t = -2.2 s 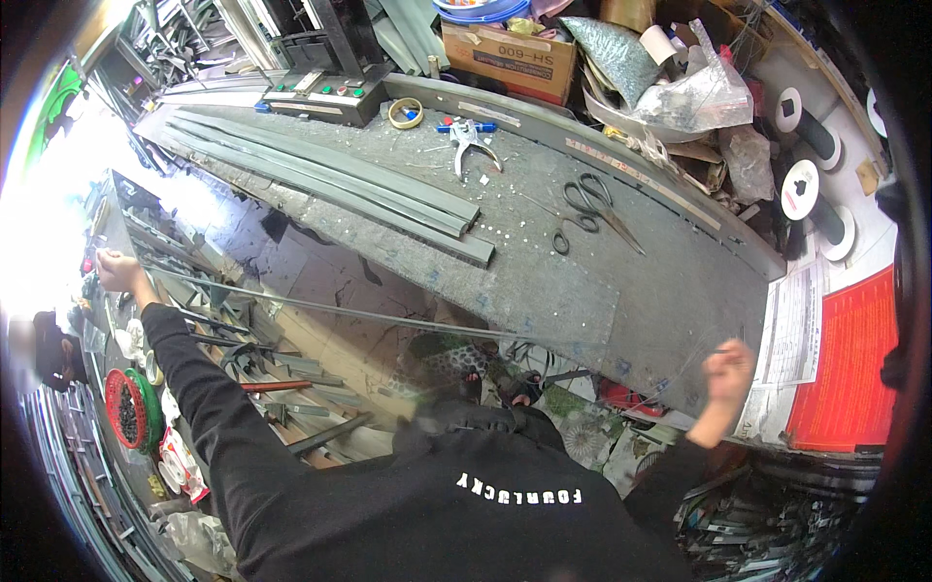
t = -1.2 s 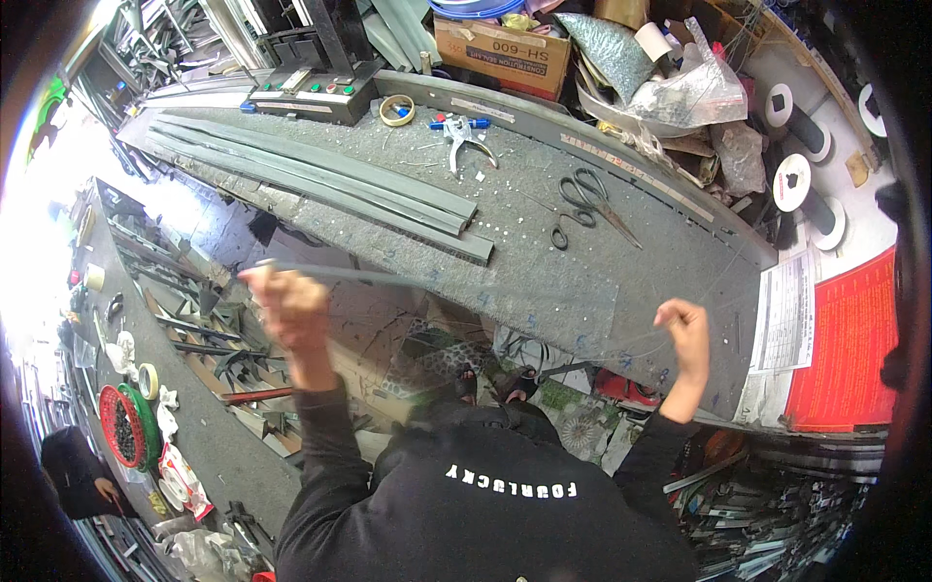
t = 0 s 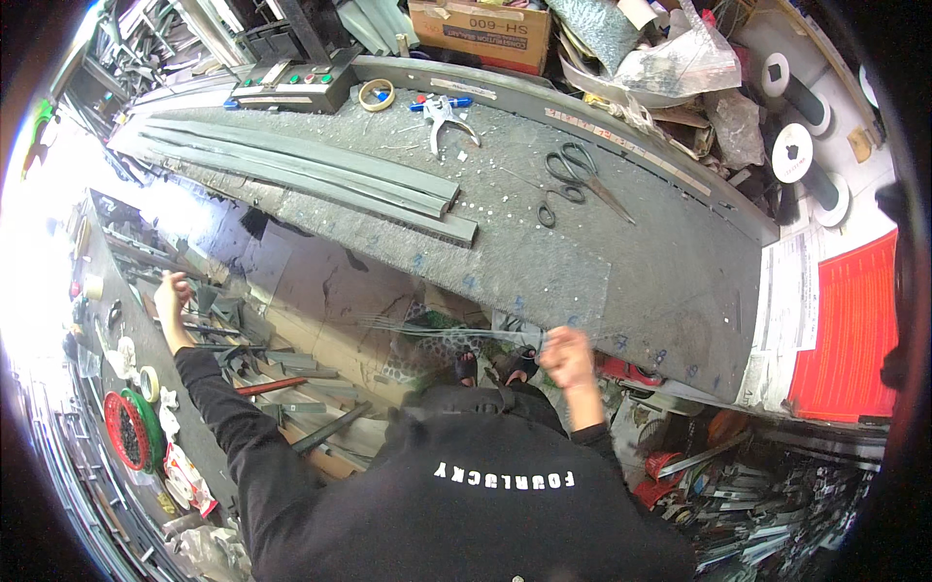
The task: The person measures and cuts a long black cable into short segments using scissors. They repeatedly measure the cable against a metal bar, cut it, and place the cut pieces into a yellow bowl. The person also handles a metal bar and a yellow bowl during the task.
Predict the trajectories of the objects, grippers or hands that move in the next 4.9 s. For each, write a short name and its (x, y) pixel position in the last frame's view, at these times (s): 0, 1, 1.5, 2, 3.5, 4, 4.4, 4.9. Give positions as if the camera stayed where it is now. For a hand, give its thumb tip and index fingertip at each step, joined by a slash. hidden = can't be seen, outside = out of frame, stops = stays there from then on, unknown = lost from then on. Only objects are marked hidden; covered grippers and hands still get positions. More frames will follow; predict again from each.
bundle of thin dark cord: (422, 329) (287, 345) (390, 292) (410, 344) (459, 310) (475, 327) (538, 332) (546, 323)
left hand: (169, 274)/(178, 279) (114, 314)/(125, 335) (89, 328)/(97, 336) (268, 275)/(265, 281) (124, 319)/(131, 328) (302, 297)/(290, 297) (533, 334)/(533, 333) (563, 296)/(567, 298)
right hand: (558, 341)/(554, 339) (518, 356)/(512, 365) (721, 265)/(718, 266) (482, 361)/(480, 370) (723, 286)/(720, 294) (543, 339)/(538, 346) (550, 320)/(548, 313) (529, 346)/(521, 354)

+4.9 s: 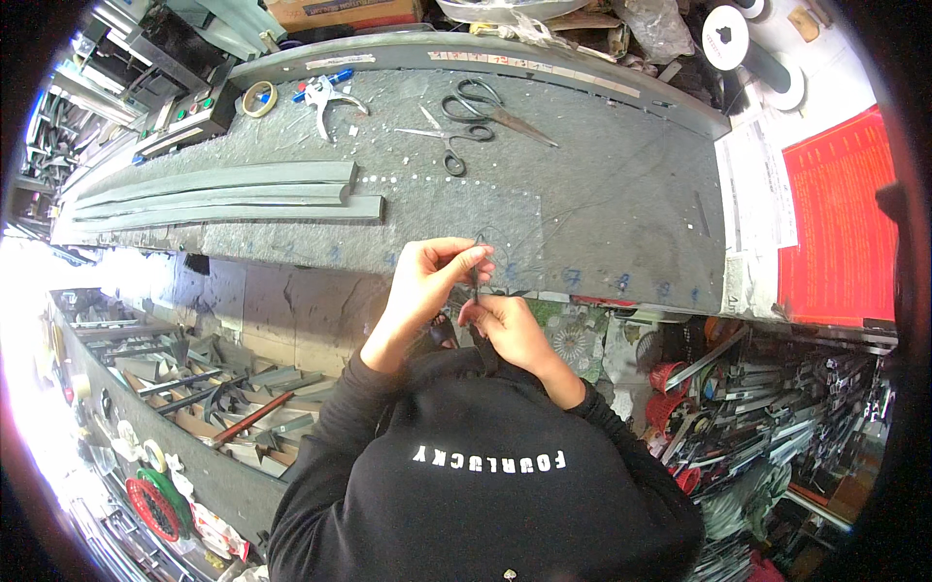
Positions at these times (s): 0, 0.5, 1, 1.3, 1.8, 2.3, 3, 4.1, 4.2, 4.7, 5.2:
bundle of thin dark cord: (476, 284) (493, 267) (486, 243) (495, 205) (471, 179) (507, 214) (554, 241) (481, 194) (467, 162) (523, 189) (485, 248)
black-handled scissors with shiny blades: (446, 137) (446, 137) (446, 137) (446, 137) (506, 258) (544, 234) (617, 235) (627, 263) (583, 245) (529, 183) (470, 125)
left hand: (482, 252)/(489, 253) (538, 203)/(538, 202) (512, 179)/(517, 185) (499, 207)/(502, 216) (479, 169)/(490, 174) (505, 235)/(507, 239) (562, 263)/(562, 269) (403, 89)/(406, 121) (367, 39)/(377, 65) (550, 104)/(548, 142) (427, 223)/(466, 221)
right hand: (467, 312)/(462, 322) (453, 340)/(462, 344) (485, 311)/(479, 297) (464, 150)/(479, 136) (517, 267)/(510, 264) (601, 285)/(540, 297) (709, 285)/(609, 331) (621, 288)/(630, 277) (592, 259)/(603, 250) (540, 192)/(565, 125) (453, 285)/(452, 290)

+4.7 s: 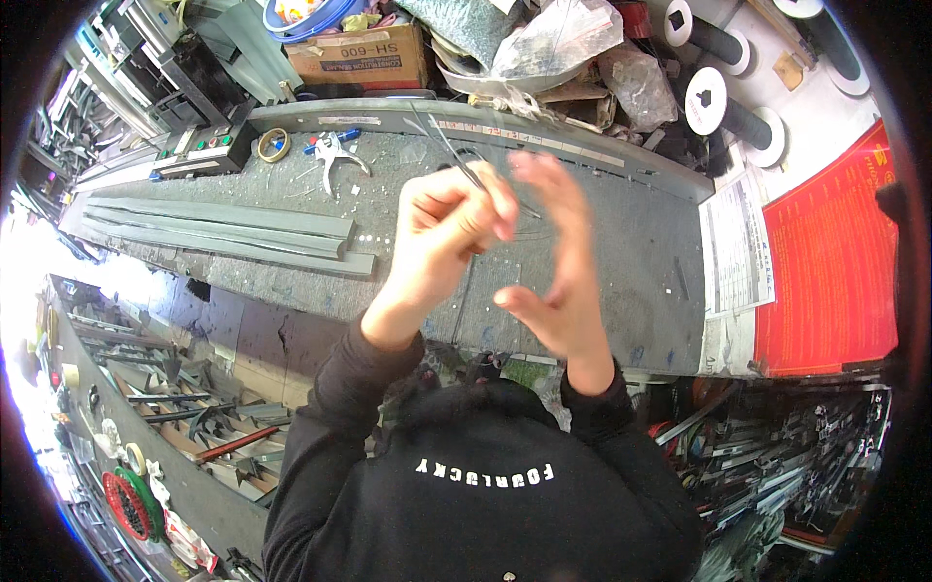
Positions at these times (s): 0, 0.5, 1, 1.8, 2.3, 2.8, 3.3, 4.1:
bundle of thin dark cord: (469, 269) (456, 312) (336, 315) (288, 340) (424, 377) (237, 401) (228, 408) (312, 351)
black-handled scissors with shiny blades: (510, 250) (459, 194) stops
left hand: (492, 200)/(494, 229) (404, 287)/(436, 289) (134, 296)/(136, 280) (78, 331)/(76, 334) (379, 382)/(383, 398) (77, 393)/(89, 417) (62, 444)/(65, 445) (131, 345)/(137, 345)
right hand: (495, 268)/(521, 209) (429, 342)/(428, 347) (547, 313)/(546, 313) (540, 341)/(538, 342) (454, 364)/(458, 371) (422, 386)/(423, 393) (441, 395)/(437, 400) (480, 360)/(478, 368)

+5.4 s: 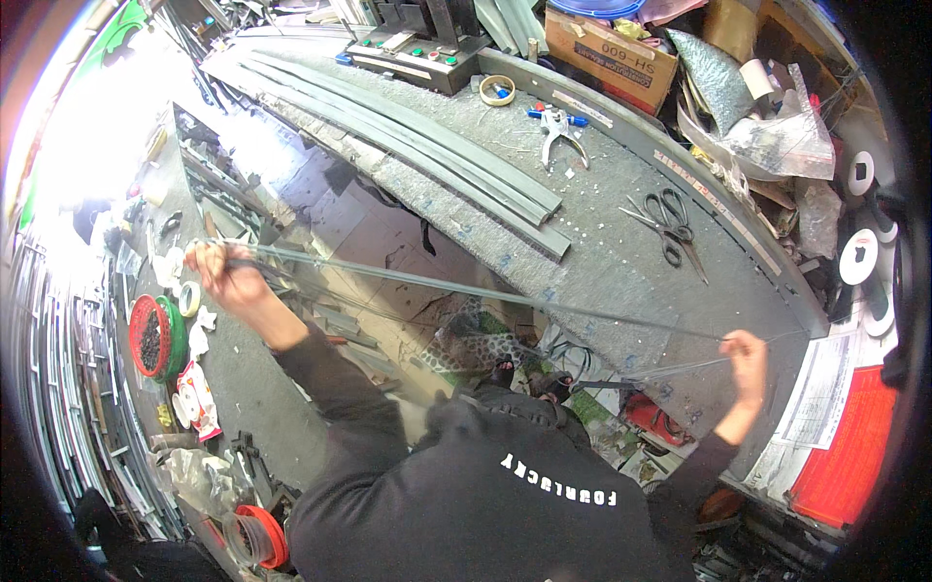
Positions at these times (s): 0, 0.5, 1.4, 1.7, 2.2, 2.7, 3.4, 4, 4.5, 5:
bundle of thin dark cord: (459, 288) (422, 297) (460, 289) (444, 329) (564, 292) (575, 331) (616, 380) (635, 346) (650, 339) (652, 326)
left hand: (188, 256)/(196, 273) (213, 216)/(221, 219) (277, 242)/(288, 257) (178, 288)/(181, 304) (178, 237)/(181, 244) (295, 252)/(285, 260) (619, 374)/(610, 383) (662, 316)/(664, 321) (698, 304)/(699, 306) (685, 277)/(687, 284)
right hand: (726, 339)/(720, 346) (623, 365)/(619, 365) (629, 350)/(628, 357) (657, 363)/(657, 373) (794, 340)/(790, 350) (766, 361)/(762, 365) (625, 373)/(620, 373) (614, 367)/(603, 374) (599, 379)/(594, 391) (671, 237)/(675, 231)

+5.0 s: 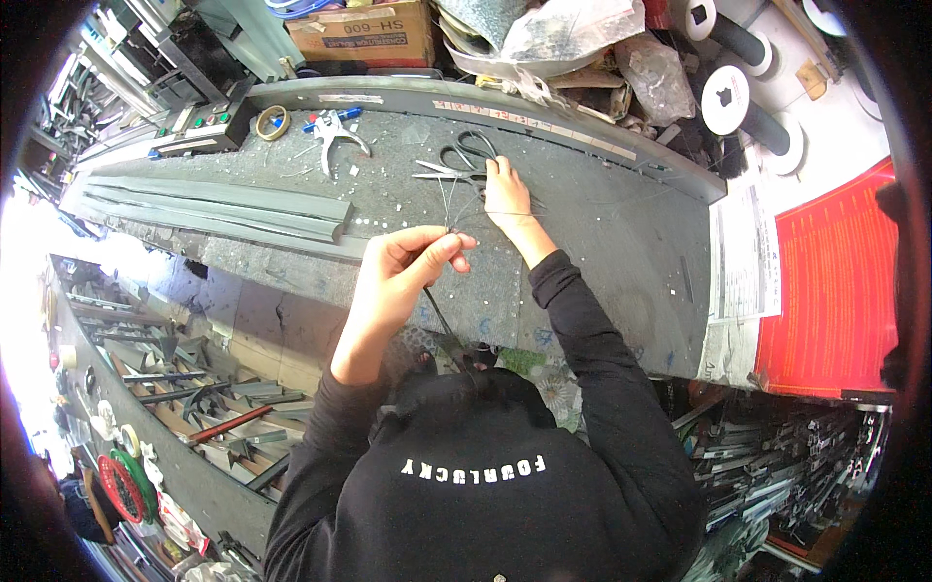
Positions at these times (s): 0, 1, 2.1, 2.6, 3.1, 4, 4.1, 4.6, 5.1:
bundle of thin dark cord: (437, 308) (483, 287) (548, 339) (471, 277) (452, 228) (430, 314) (395, 334) (299, 333) (327, 344)
black-handled scissors with shiny blades: (460, 175) (525, 296) (575, 321) (582, 349) (520, 262) (429, 150) stops
left hand: (452, 240)/(467, 242) (478, 314)/(482, 317) (532, 351)/(527, 356) (449, 187)/(454, 211) (420, 75)/(431, 97) (399, 284)/(417, 285) (364, 301)/(377, 298) (164, 317)/(165, 307) (108, 358)/(104, 349)
right hand: (490, 178)/(492, 169) (606, 350)/(524, 362) (643, 368)/(562, 392) (579, 370)/(581, 356) (457, 228)/(464, 197) (457, 335)/(454, 331) (414, 357)/(410, 359) (459, 344)/(451, 345) (598, 303)/(596, 309)

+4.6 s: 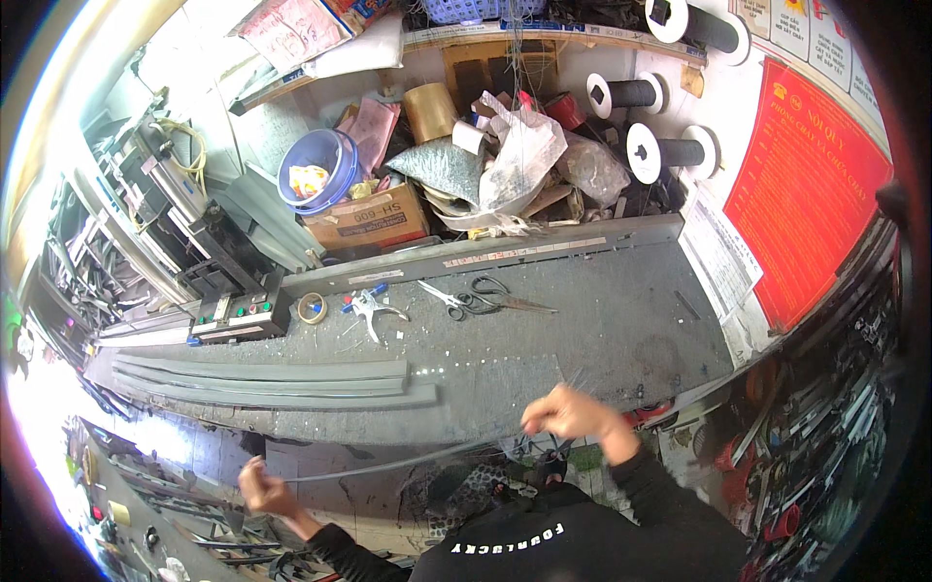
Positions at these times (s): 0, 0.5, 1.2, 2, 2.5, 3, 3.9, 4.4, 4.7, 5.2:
bundle of thin dark cord: (400, 463) (429, 463) (461, 500) (404, 479) (437, 529) (442, 472) (465, 449) (333, 497) (420, 453) (416, 489)
left hand: (257, 474)/(257, 464) (187, 514)/(181, 505) (400, 461)/(384, 444) (216, 522)/(231, 536) (164, 555)/(178, 561) (142, 514)/(148, 520) (420, 469)/(425, 483) (225, 490)/(237, 500) (172, 506)/(176, 512) (138, 496)/(147, 494)
right hand: (534, 430)/(528, 434) (623, 355)/(625, 361) (480, 467)/(482, 476) (557, 417)/(555, 422) (538, 483)/(541, 487) (698, 335)/(694, 337) (515, 437)/(511, 435) (503, 495)/(506, 500) (626, 367)/(615, 369) (575, 437)/(573, 437)

